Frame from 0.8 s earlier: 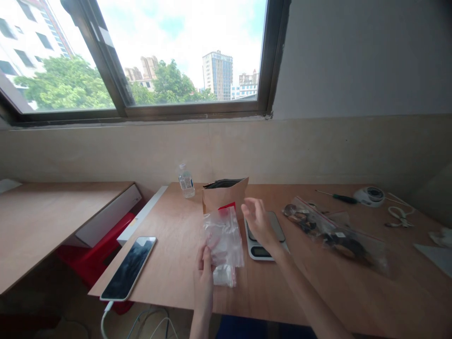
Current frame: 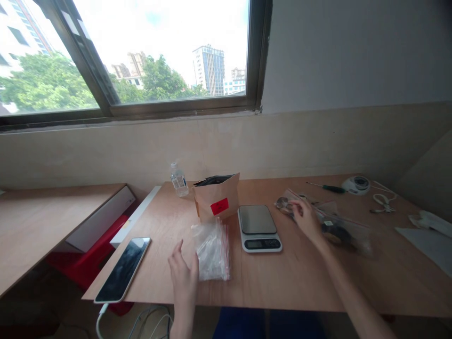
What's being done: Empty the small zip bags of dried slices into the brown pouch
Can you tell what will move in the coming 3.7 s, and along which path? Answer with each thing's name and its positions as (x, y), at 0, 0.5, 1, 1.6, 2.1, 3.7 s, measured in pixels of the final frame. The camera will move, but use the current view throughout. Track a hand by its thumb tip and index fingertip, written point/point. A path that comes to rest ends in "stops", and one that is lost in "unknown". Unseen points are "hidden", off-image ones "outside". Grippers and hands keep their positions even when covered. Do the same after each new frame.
clear zip bag: (292, 206) (300, 207) (242, 227) (236, 238) (231, 243) (213, 224)
left hand: (196, 249)/(186, 239) (224, 249)/(223, 237) (248, 238)/(254, 238) (242, 242)/(247, 238) (245, 242)/(244, 259) (215, 236)/(211, 224)
right hand: (291, 205)/(287, 203) (303, 201)/(303, 202) (257, 235)/(253, 240) (252, 245)/(246, 243) (251, 253)/(247, 256) (235, 227)/(230, 223)

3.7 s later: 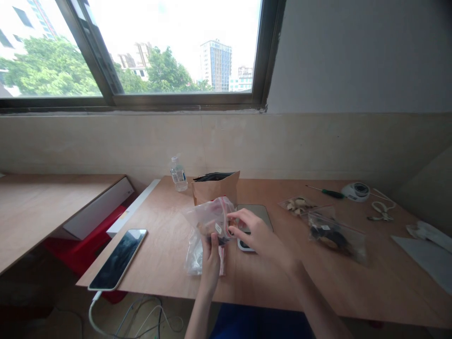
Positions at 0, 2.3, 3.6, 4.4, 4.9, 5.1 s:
clear zip bag: (211, 220) (207, 222) (210, 218) (215, 217) (202, 222) (204, 241)
bunch of dark dried slices: (218, 235) (213, 236) (215, 231) (219, 224) (231, 198) (228, 164)
left hand: (212, 233)/(209, 221) (204, 230)/(212, 221) (213, 235)/(211, 221) (213, 233)/(210, 222) (195, 236)/(193, 229) (192, 245)/(188, 240)
right hand: (233, 225)/(228, 221) (225, 220)/(217, 224) (220, 226)/(215, 224) (217, 223)/(214, 220) (236, 193)/(233, 189) (230, 162)/(229, 157)

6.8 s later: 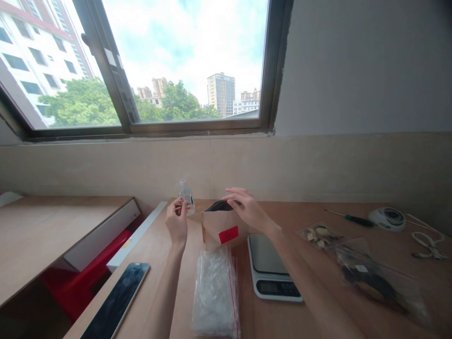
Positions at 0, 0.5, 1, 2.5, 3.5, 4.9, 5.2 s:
clear zip bag: (376, 282) (376, 282) hidden (262, 304) (253, 265) (230, 269) (229, 274)
bunch of dark-edged tan dried slices: hidden hidden hidden hidden hidden (245, 245) (246, 213)
left hand: (186, 204)/(184, 200) (224, 202)/(226, 195) (288, 275)/(300, 277) (272, 307)/(268, 332) (251, 295)/(240, 269) (233, 286)/(227, 260) (228, 288)/(222, 262)
right hand: (231, 200)/(225, 201) (341, 249)/(339, 244) unknown

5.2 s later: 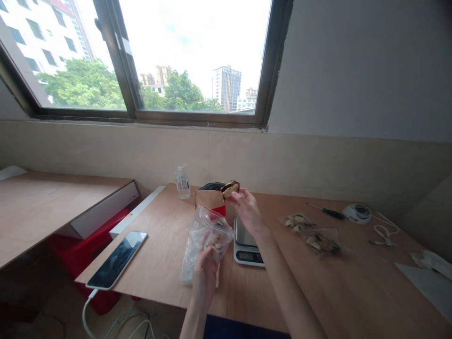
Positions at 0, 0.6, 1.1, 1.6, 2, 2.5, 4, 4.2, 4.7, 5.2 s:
clear zip bag: (212, 234) (187, 229) (194, 229) (201, 229) (208, 229) (209, 230) (197, 219) (208, 225) (222, 232) (220, 248)
bunch of dark-edged tan dried slices: (230, 189) (216, 188) hidden hidden hidden hidden hidden hidden hidden hidden
small bunch of tan dried slices: (214, 249) (191, 247) (201, 246) (203, 249) (209, 243) (227, 224) hidden hidden hidden hidden
left hand: (210, 245)/(208, 229) (188, 246)/(186, 231) (206, 247)/(199, 227) (211, 246)/(210, 238) (206, 243)/(203, 231) (201, 241)/(200, 230) (190, 242)/(185, 230) (201, 244)/(196, 229) (203, 245)/(209, 236) (211, 242)/(211, 248)
right hand: (233, 193)/(233, 190) (219, 191)/(215, 195) (212, 226)/(209, 218) (218, 229)/(213, 219) (213, 237)/(210, 227) (219, 233)/(221, 225) (219, 205)/(218, 199) (217, 208)/(218, 211) (233, 206)/(230, 212) (227, 227)/(226, 232)

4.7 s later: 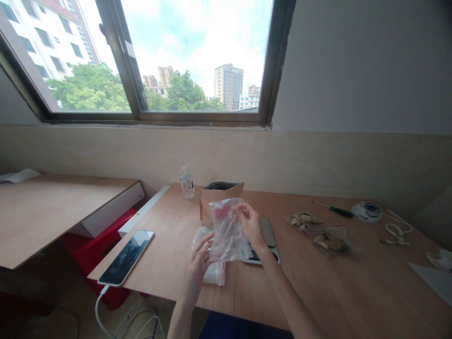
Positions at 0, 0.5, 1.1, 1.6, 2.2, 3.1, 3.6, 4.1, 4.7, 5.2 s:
clear zip bag: (228, 231) (227, 247) (214, 254) stops
clear zip bag: (330, 241) (330, 241) (330, 241) (329, 241) (309, 247) (252, 254) (244, 250) (240, 248) (279, 253) (262, 251)
bunch of brown dried slices: hidden hidden hidden hidden hidden hidden hidden hidden (272, 254) (258, 254)
left hand: (209, 244)/(215, 235) (216, 241)/(217, 247) (201, 240)/(198, 230) (211, 254)/(218, 241) (212, 243)/(209, 234) (243, 247)/(246, 259) (243, 247)/(252, 257) (248, 252)/(251, 267) (245, 250)/(253, 267) (245, 252)/(250, 238)
right hand: (238, 205)/(235, 211) (233, 225)/(231, 231) (314, 235)/(322, 230) (335, 239)/(335, 233) (326, 247)/(323, 244) (270, 265)/(253, 271) (251, 254)/(248, 255) (253, 254)/(254, 261) (308, 243)/(309, 247) (284, 241)/(285, 243)

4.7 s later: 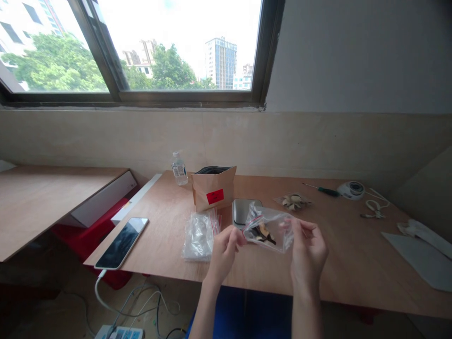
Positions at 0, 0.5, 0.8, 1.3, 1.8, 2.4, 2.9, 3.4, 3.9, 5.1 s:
clear zip bag: (267, 229) (253, 228) (239, 221) (222, 220) (214, 219) (214, 219) (198, 218) (189, 218) (191, 218) (202, 217)
bunch of brown dried slices: (263, 232) (249, 232) (239, 225) (224, 225) (216, 223) (218, 208) (218, 157) (204, 172) (209, 175) hidden
left hand: (237, 229)/(245, 244) (237, 231)/(242, 218) (228, 225)/(228, 216) (217, 224)/(219, 215) (210, 222)/(210, 214) (206, 221)/(214, 214) (193, 223)/(198, 215) (184, 224)/(188, 214) (186, 224)/(191, 215) (207, 225)/(204, 214)
right hand: (296, 220)/(297, 224) (274, 219)/(275, 221) (264, 222)/(260, 218) (223, 220)/(221, 207) (216, 209)/(219, 205) (222, 203)/(225, 198) (219, 155)/(225, 149) (203, 174)/(203, 169) (210, 176)/(206, 173) (211, 225)/(205, 217)

